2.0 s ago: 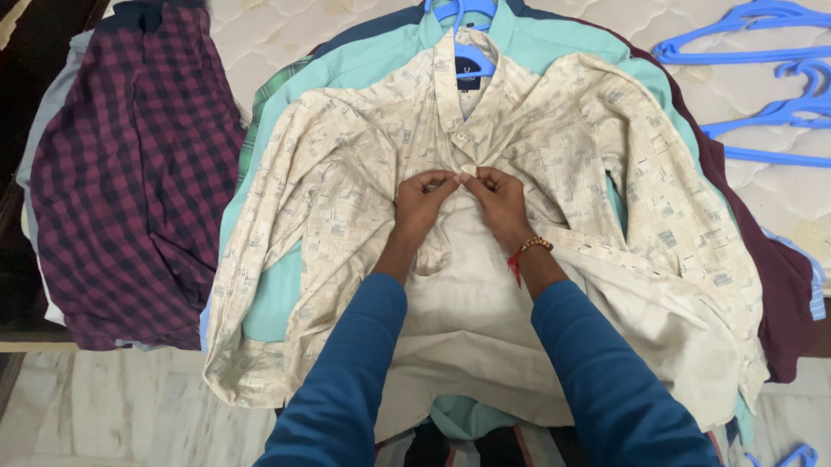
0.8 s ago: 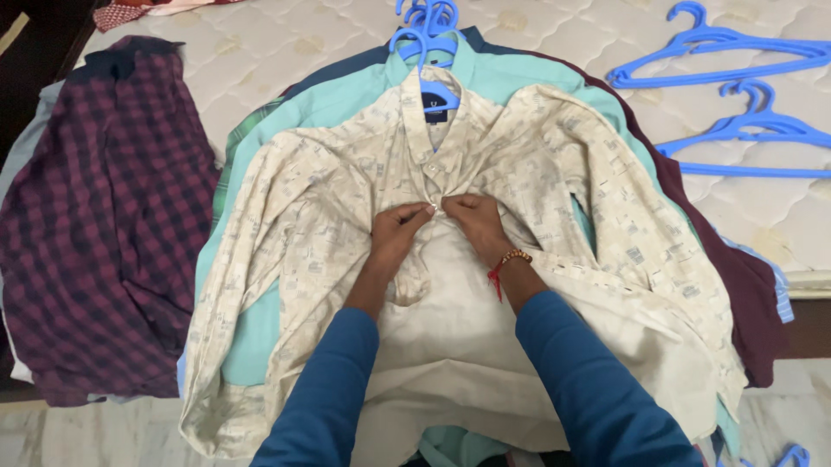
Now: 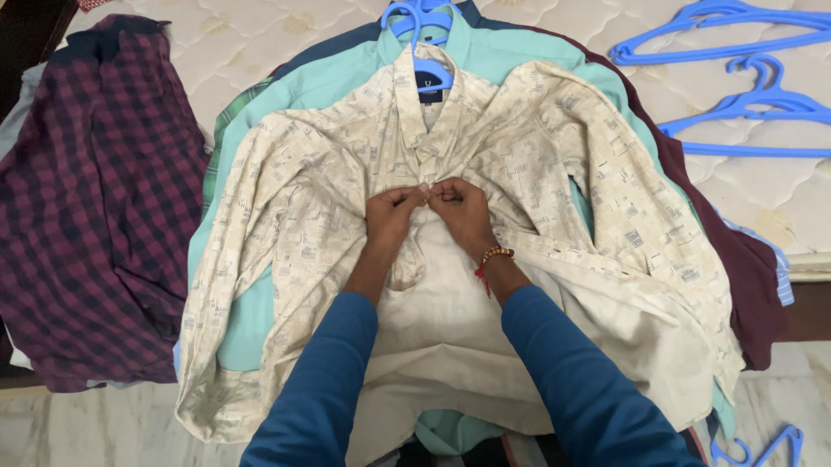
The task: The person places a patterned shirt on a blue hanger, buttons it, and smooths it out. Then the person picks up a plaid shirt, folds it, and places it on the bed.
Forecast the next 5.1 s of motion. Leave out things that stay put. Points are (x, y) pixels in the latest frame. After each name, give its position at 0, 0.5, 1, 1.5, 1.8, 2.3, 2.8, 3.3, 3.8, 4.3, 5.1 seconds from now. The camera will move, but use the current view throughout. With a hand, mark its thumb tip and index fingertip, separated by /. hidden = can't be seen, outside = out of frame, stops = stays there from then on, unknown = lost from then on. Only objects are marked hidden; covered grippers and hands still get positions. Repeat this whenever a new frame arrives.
cream patterned shirt: (431, 233) (433, 236) (429, 236) (442, 247) (448, 248) (448, 248) (447, 244) (445, 243) (443, 240) (441, 242) (446, 254)
left hand: (423, 188)/(426, 194) (427, 191)/(417, 186) (410, 215)/(388, 192) (434, 251)/(429, 245) (435, 242)/(430, 244) (442, 245)/(442, 241) (443, 243)/(443, 240) (441, 240)/(443, 236) (441, 234)/(440, 242) (437, 237)/(435, 235) (446, 271)/(431, 241)
right hand: (427, 194)/(431, 195) (437, 190)/(432, 191) (458, 218)/(470, 184) (470, 241)/(494, 236) (453, 247)/(467, 234) (454, 255)/(465, 248) (447, 239)/(448, 242) (454, 237)/(448, 238) (445, 239)/(448, 240) (447, 241)/(447, 239) (459, 266)/(456, 245)

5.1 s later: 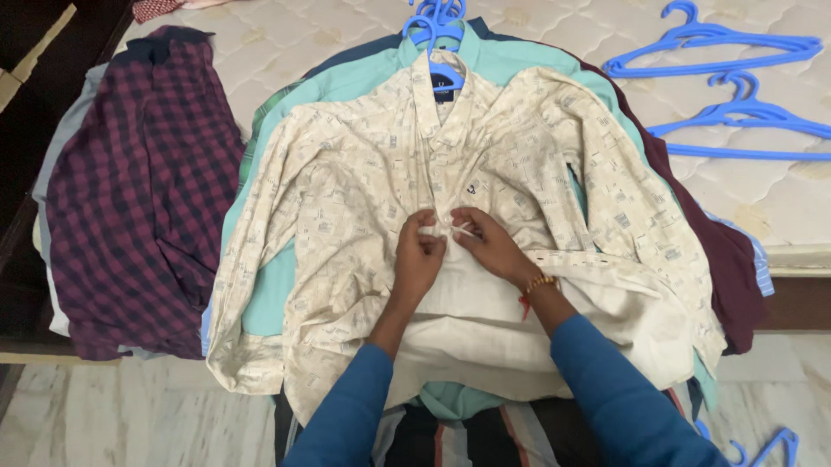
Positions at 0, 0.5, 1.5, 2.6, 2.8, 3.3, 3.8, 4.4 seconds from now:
left hand: (444, 238)/(431, 211) (437, 257)/(430, 252) (450, 258)/(452, 258) (451, 261)/(454, 260) (451, 259)/(454, 257) (455, 265)/(454, 255) (447, 262)/(447, 255) (454, 243)/(455, 245)
right hand: (456, 233)/(454, 215) (475, 245)/(481, 241) (461, 262)/(462, 257) (468, 265)/(464, 257) (472, 269)/(465, 257) (476, 270)/(467, 252) (454, 260)/(453, 253) (459, 245)/(464, 248)

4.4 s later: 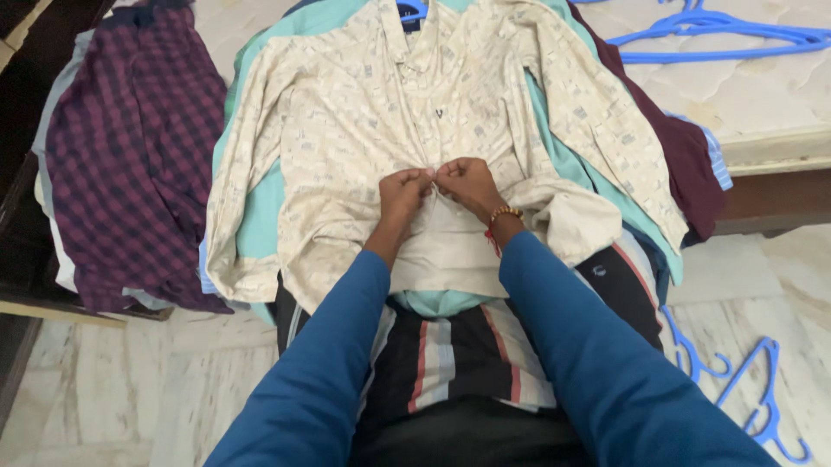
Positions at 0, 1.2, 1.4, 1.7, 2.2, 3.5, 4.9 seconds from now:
left hand: (429, 172)/(432, 176) (430, 195)/(415, 188) (421, 197)/(412, 184) (415, 194)/(410, 184) (422, 187)/(414, 184) (414, 191)/(407, 177) (424, 196)/(411, 181)
right hand: (434, 173)/(440, 177) (442, 167)/(437, 168) (441, 156)/(436, 156) (449, 175)/(447, 165) (432, 188)/(445, 188) (431, 185)/(440, 190) (441, 199)/(437, 200)

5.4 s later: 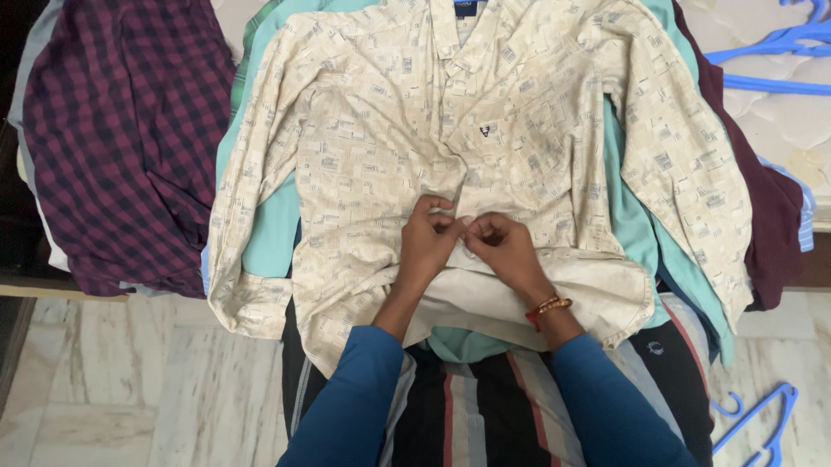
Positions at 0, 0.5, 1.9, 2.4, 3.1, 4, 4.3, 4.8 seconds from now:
cream patterned shirt: (464, 169) (462, 169) (454, 181) (443, 177) (454, 127) (454, 143) stops
left hand: (470, 222)/(448, 208) (460, 216)/(438, 216) (317, 170)/(294, 167) (250, 148)/(257, 157) (235, 75)/(243, 85) (401, 189)/(402, 184) (379, 188)/(386, 169) (463, 242)/(445, 227)
right hand: (470, 236)/(472, 234) (464, 232)/(467, 229) (580, 154)/(615, 128) (573, 140)/(586, 143) (685, 42)/outside (534, 189)/(540, 187) (511, 203)/(529, 187) (539, 183)/(549, 174)

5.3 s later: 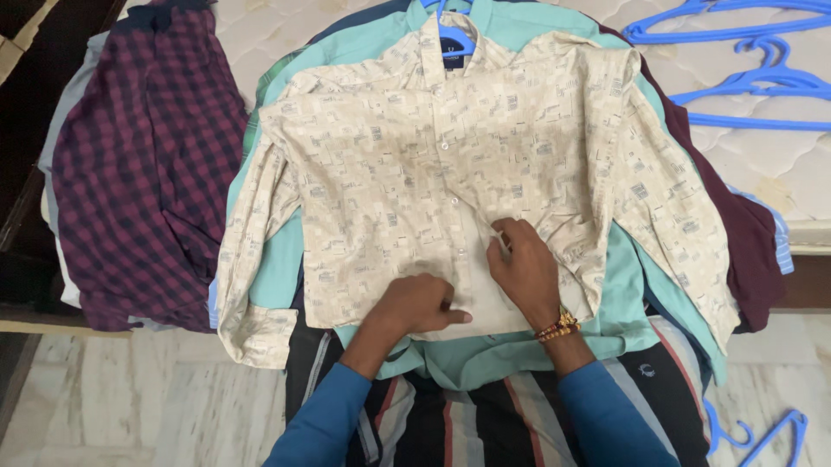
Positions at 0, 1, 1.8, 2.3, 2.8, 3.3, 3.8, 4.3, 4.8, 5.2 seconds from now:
left hand: (459, 313)/(441, 309) (452, 210)/(450, 209) (451, 206)/(453, 208) (451, 205)/(454, 206) (452, 207)/(455, 211) (449, 212)/(452, 211) (451, 212)/(450, 215) (449, 220)/(446, 220) (456, 226)/(442, 212) (452, 240)/(444, 216)
right hand: (492, 245)/(494, 230) (465, 206)/(467, 196) (465, 199)/(469, 201) (458, 203)/(462, 201) (461, 207)/(460, 207) (461, 211)/(460, 209) (456, 220)/(461, 219) (457, 225)/(459, 222) (463, 215)/(460, 213) (466, 211)/(462, 211)

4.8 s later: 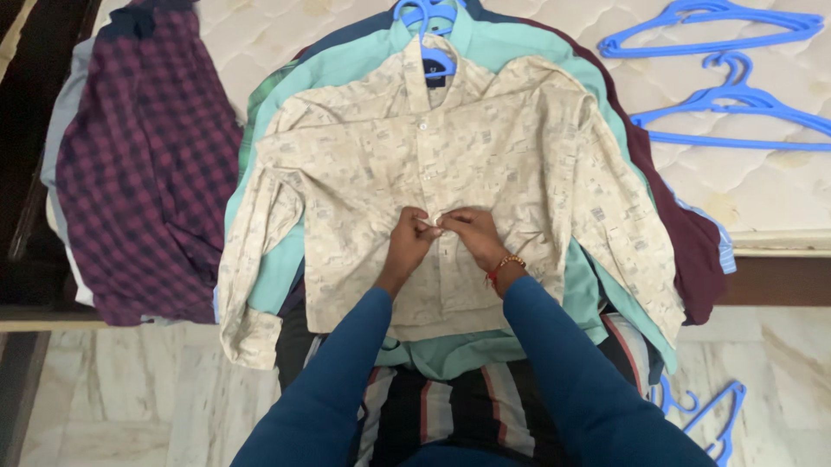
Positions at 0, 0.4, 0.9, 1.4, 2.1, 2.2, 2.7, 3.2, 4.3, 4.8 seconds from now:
left hand: (438, 231)/(425, 218) (433, 249)/(424, 228) (440, 269)/(441, 260) (445, 261)/(439, 259) (451, 264)/(448, 259) (448, 264)/(447, 259) (447, 263)/(447, 258) (446, 263)/(446, 258) (451, 266)/(441, 253) (415, 256)/(403, 238)
right hand: (443, 222)/(441, 220) (447, 218)/(443, 218) (443, 261)/(456, 246) (466, 264)/(472, 258) (455, 265)/(464, 265) (454, 265)/(463, 264) (456, 263)/(455, 260) (456, 264)/(455, 262) (466, 264)/(460, 263) (503, 254)/(511, 246)

